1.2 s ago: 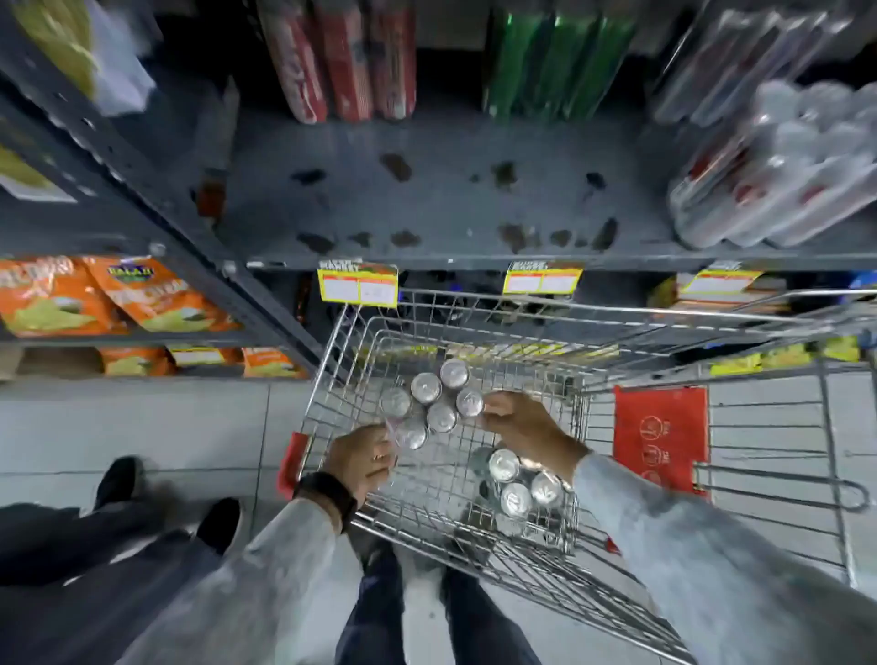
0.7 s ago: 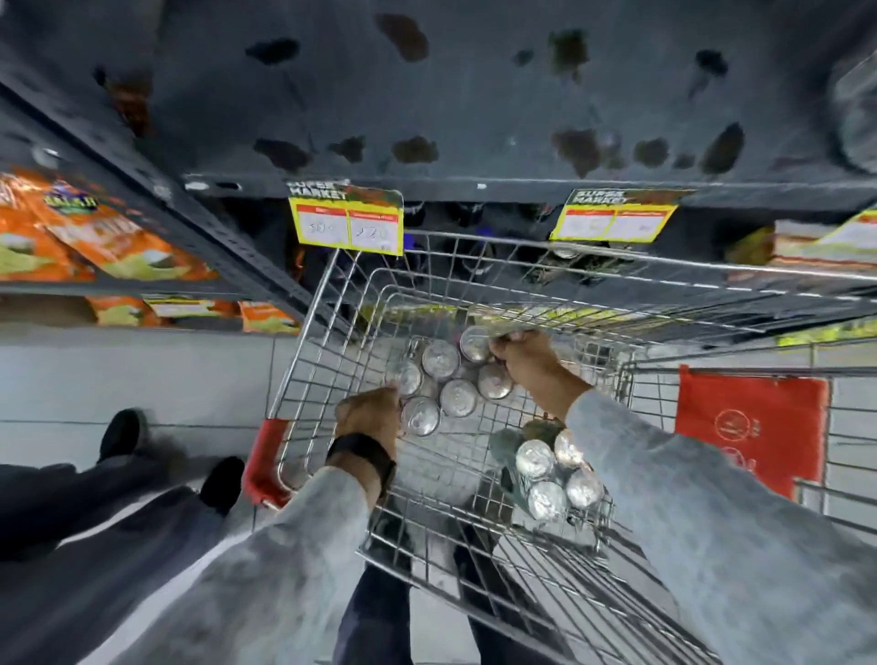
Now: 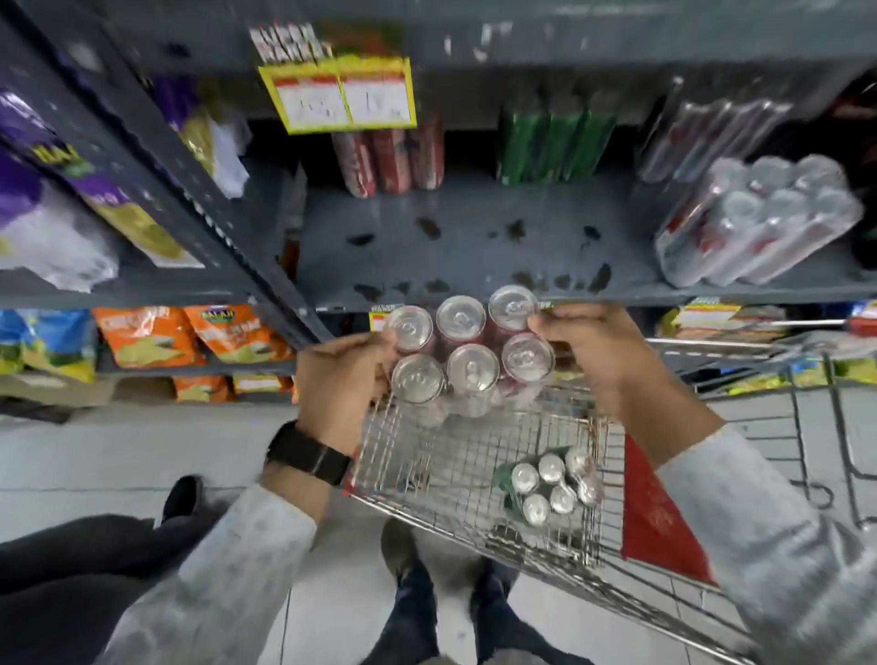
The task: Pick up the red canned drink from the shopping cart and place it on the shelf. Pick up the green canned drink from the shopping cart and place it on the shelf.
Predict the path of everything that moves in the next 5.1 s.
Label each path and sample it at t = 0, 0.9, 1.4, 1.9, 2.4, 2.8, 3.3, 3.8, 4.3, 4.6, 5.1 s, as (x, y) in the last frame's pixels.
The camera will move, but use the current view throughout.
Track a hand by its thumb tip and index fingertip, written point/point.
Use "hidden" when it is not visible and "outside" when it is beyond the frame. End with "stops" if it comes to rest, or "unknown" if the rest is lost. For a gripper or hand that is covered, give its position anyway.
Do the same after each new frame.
red Coca-Cola can six-pack: (466, 354) (396, 232) (381, 235) stops
green can six-pack: (548, 487) (548, 487) (548, 487) (555, 485) (558, 469) (608, 363) (584, 212) (571, 213) (582, 222) stops
left hand: (396, 336)/(397, 342) (334, 219)/(334, 227) (481, 410)/(484, 400) (522, 471)/(529, 480) (515, 468)/(516, 473) (541, 345)/(523, 343) (536, 215)/(546, 207) (531, 203)/(508, 209) (530, 200)/(545, 220) stops
right hand: (522, 324)/(527, 321) (434, 183)/(439, 189) (569, 398)/(561, 393) (588, 463)/(582, 470) (599, 450)/(596, 454) (671, 349)/(679, 345) (640, 183)/(638, 188) (614, 168)/(610, 176) (635, 190)/(613, 208) (643, 192)/(621, 209) (636, 195)/(623, 214)

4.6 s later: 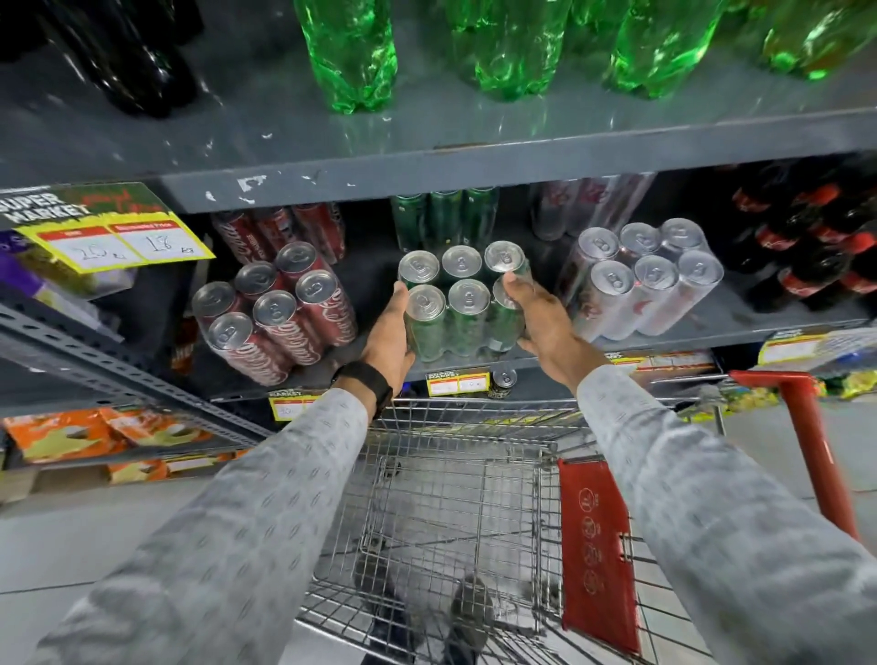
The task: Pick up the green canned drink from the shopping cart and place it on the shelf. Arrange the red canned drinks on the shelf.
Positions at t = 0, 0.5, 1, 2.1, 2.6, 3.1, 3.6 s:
red Coca-Cola can six-pack: (274, 314) (274, 314) (274, 314) (298, 314) stops
left hand: (407, 281)/(427, 299) (404, 280)/(427, 301) (329, 377)/(335, 351) (218, 314)/(219, 296) (223, 327)/(226, 302) (222, 320)/(228, 293) (227, 320)/(222, 295)
right hand: (506, 270)/(505, 278) (502, 273)/(501, 286) (527, 284)/(531, 276) (317, 302)/(325, 295) (311, 308)/(304, 301) (311, 304)/(313, 294) (308, 304)/(320, 296)

